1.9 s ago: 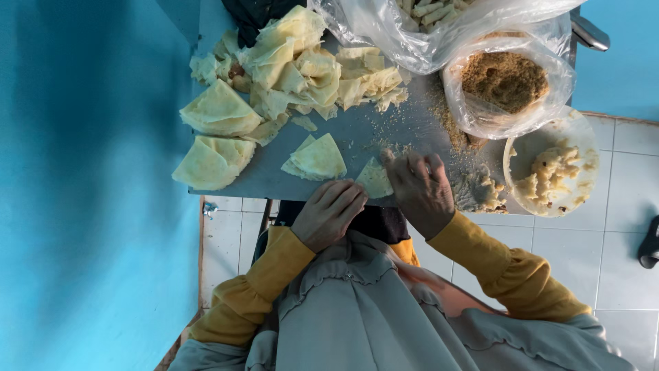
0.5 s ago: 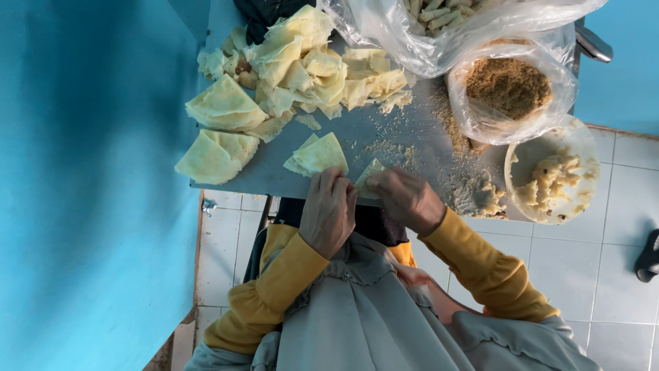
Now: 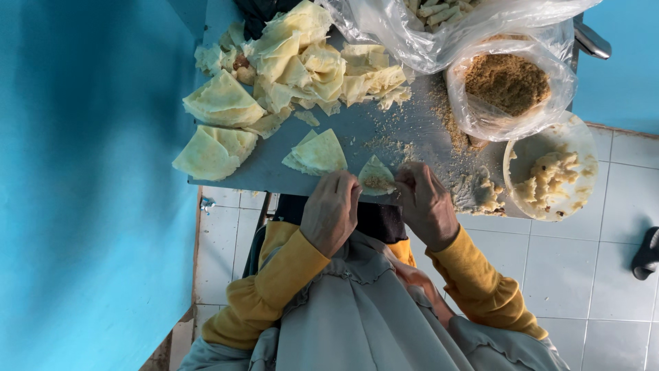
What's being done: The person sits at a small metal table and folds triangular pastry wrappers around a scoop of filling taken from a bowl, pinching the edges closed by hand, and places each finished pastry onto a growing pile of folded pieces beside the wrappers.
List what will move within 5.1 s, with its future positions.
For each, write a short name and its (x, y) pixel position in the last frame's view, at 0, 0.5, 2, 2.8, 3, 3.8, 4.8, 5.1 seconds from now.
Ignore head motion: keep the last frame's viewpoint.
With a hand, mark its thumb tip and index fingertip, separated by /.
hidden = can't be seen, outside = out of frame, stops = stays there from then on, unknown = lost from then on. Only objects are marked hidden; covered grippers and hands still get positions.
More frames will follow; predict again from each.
triangular pastry wrapper: (376, 177) (377, 176) (378, 163) (376, 163) (376, 162) (374, 155) hidden hidden
left hand: (359, 191)/(353, 188) (356, 201)/(369, 182) (363, 176)/(369, 171) (368, 176)/(371, 161) (364, 181)/(364, 172) (381, 168)/(362, 120) (320, 190)/(319, 166) (314, 189)/(314, 166)
right hand: (400, 183)/(403, 172) (405, 182)/(403, 160) (382, 177)/(387, 146) (386, 170)/(387, 138) (385, 176)/(384, 150) (378, 174)/(394, 130) (336, 153)/(342, 108) (333, 159)/(338, 122)

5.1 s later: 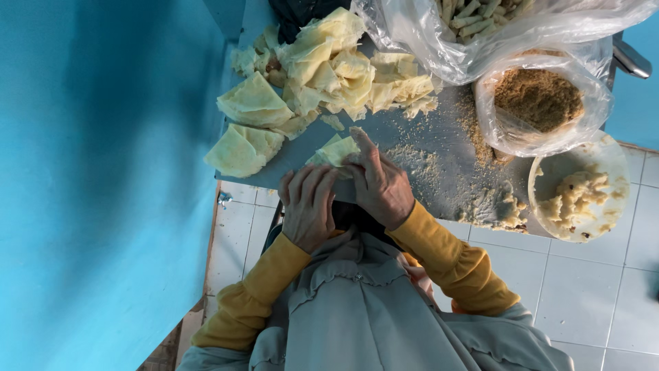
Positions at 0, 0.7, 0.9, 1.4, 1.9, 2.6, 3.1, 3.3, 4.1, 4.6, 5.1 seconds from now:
triangular pastry wrapper: (340, 151) (379, 134) (415, 140) (388, 167) (386, 176) (457, 160) (399, 184) stops
torn wrapper strip: hidden hidden hidden hidden hidden (350, 152) (323, 130) (327, 143) stops
left hand: (331, 193)/(333, 170) (339, 188)/(344, 165) (349, 182)/(351, 168) (377, 179)/(382, 176) (376, 172)/(379, 173) (331, 147)/(336, 150) (319, 162)/(302, 143) (327, 163)/(309, 156) (369, 206)/(376, 191) (379, 215)/(383, 199) (381, 212)/(385, 197)
right hand: (352, 164)/(360, 128) (402, 136)/(414, 101) (433, 146)/(452, 106) (395, 187)/(415, 150) (397, 189)/(415, 155) (457, 166)/(493, 133) (489, 212)/(485, 188) (516, 255)/(500, 216) (495, 220)/(467, 206) (414, 197)/(395, 170) (412, 191)/(399, 160)

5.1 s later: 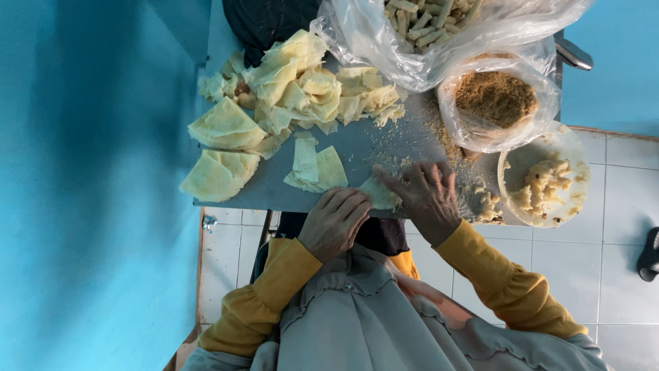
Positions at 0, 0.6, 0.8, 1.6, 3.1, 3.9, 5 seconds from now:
triangular pastry wrapper: (379, 193) (379, 193) (379, 193) (373, 187) (378, 180) (382, 177) (378, 164)
left hand: (366, 218)/(368, 203) (360, 219)/(363, 205) (362, 219)/(365, 205) (362, 203)/(354, 193) (374, 205)/(378, 188) (370, 196)/(369, 188) (339, 182)/(334, 153)
right hand: (394, 194)/(378, 166) (474, 149)/(454, 135) (467, 100)/(464, 88) (392, 214)/(381, 198) (390, 193)/(393, 159) (386, 190)/(394, 165) (376, 172)/(381, 133)

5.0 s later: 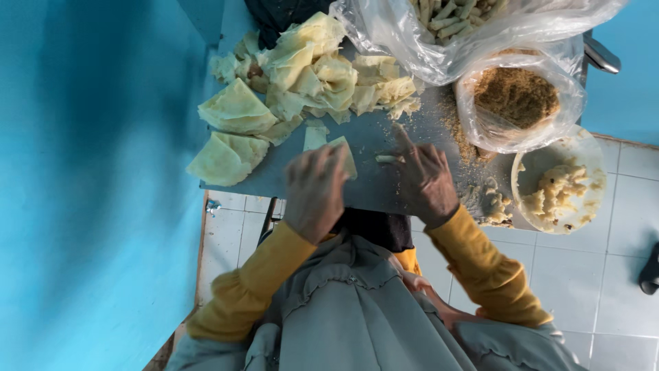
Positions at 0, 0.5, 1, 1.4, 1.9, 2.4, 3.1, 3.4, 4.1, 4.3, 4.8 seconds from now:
triangular pastry wrapper: hidden (329, 159) (334, 156) (339, 150) (381, 177) (385, 189) stops
left hand: (346, 174)/(343, 145) (307, 158)/(310, 145) (317, 178)/(321, 164) (333, 187)/(341, 163) (364, 210)/(369, 187) (368, 222)/(375, 206) (366, 219)/(374, 200) (367, 220)/(376, 199) (363, 199)/(360, 194) (368, 198)/(363, 187) (363, 196)/(358, 194)
right hand: (384, 167)/(392, 127) (347, 182)/(341, 143) (345, 168)/(345, 145) (358, 148)/(361, 123) (401, 200)/(391, 182) (492, 262)/(486, 217) (390, 203)/(384, 170) (408, 192)/(401, 169) (499, 105)/(503, 87) (508, 99)/(519, 91) (399, 214)/(393, 198)

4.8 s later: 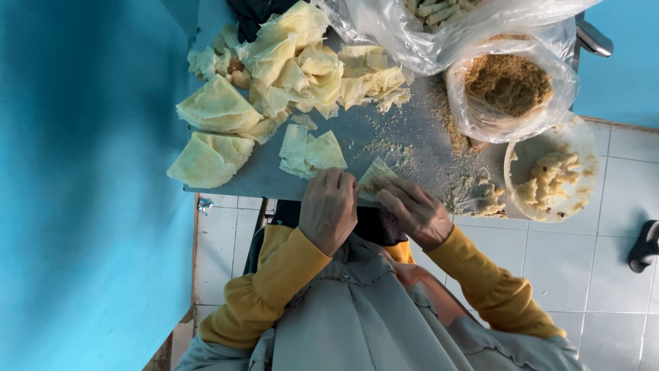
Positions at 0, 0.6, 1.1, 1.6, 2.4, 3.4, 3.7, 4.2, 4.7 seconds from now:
triangular pastry wrapper: (376, 178) (382, 181) (378, 172) (378, 168) (381, 163) (379, 153) hidden hidden hidden
triangular pastry wrapper: hidden hidden hidden hidden hidden hidden hidden (324, 147) (385, 137)
left hand: (356, 190)/(351, 188) (359, 204)/(370, 186) (368, 196)/(376, 180) (369, 192)/(373, 178) (369, 179)/(364, 173) (323, 186)/(322, 165) (315, 187)/(317, 162) (315, 195)/(320, 163) (318, 182)/(322, 164)
right hand: (393, 206)/(386, 191) (409, 189)/(408, 168) (388, 198)/(385, 174) (386, 188)/(397, 168) (384, 171)/(385, 138) (375, 158)/(393, 128) (449, 82)/(448, 51) (333, 159)/(333, 129) (398, 134)/(405, 106)

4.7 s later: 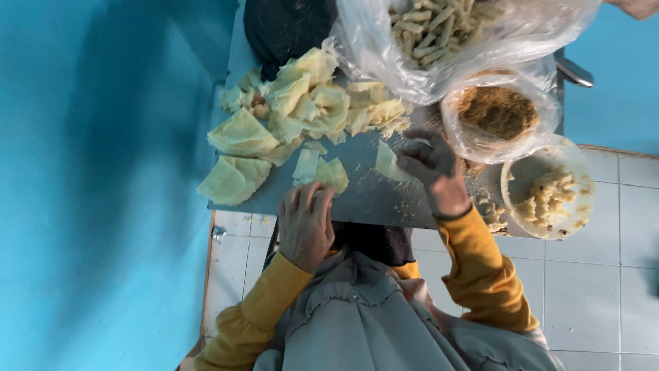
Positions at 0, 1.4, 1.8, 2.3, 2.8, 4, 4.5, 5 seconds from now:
triangular pastry wrapper: (390, 163) (367, 217) (373, 210) (378, 205) (382, 205) (381, 196) (376, 200) (376, 200)
torn wrapper strip: hidden hidden hidden hidden hidden (407, 175) (338, 140) (338, 140)
left hand: (327, 205)/(331, 188) (346, 201)/(360, 187) (371, 208)/(363, 177) (379, 206)/(367, 178) (372, 202)/(378, 186) (372, 216)/(377, 196) (377, 220)/(379, 202) (379, 228)/(382, 203)
right hand: (402, 160)/(408, 135) (387, 201)/(390, 175) (382, 216)/(395, 185) (391, 204)/(406, 180) (393, 204)/(406, 181) (415, 176)/(428, 140) (422, 191)/(412, 162) (472, 240)/(480, 208)

